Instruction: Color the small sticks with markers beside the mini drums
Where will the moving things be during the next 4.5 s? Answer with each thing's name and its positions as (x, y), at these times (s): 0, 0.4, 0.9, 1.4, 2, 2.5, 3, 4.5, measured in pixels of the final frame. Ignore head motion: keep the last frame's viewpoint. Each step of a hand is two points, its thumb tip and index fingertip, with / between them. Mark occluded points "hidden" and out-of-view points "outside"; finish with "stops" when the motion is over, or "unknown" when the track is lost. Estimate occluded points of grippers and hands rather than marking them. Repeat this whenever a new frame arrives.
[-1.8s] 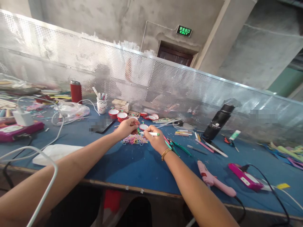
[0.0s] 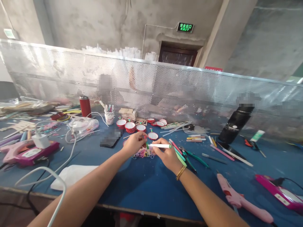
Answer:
small green-colored stick: (147, 146) (149, 148) (148, 143) (149, 144) (150, 140) (150, 141) (149, 144) (150, 145)
left hand: (148, 140)/(148, 138) (149, 142)/(149, 140) (150, 140)/(149, 137) (152, 139)/(150, 137) (150, 133)/(149, 134) (150, 134)/(149, 135) stops
right hand: (154, 147)/(154, 147) (156, 145)/(157, 148) (159, 142)/(160, 147) (157, 143)/(155, 141) (152, 149)/(154, 143) (152, 149)/(155, 142) (150, 152)/(154, 144) (149, 154)/(153, 144)

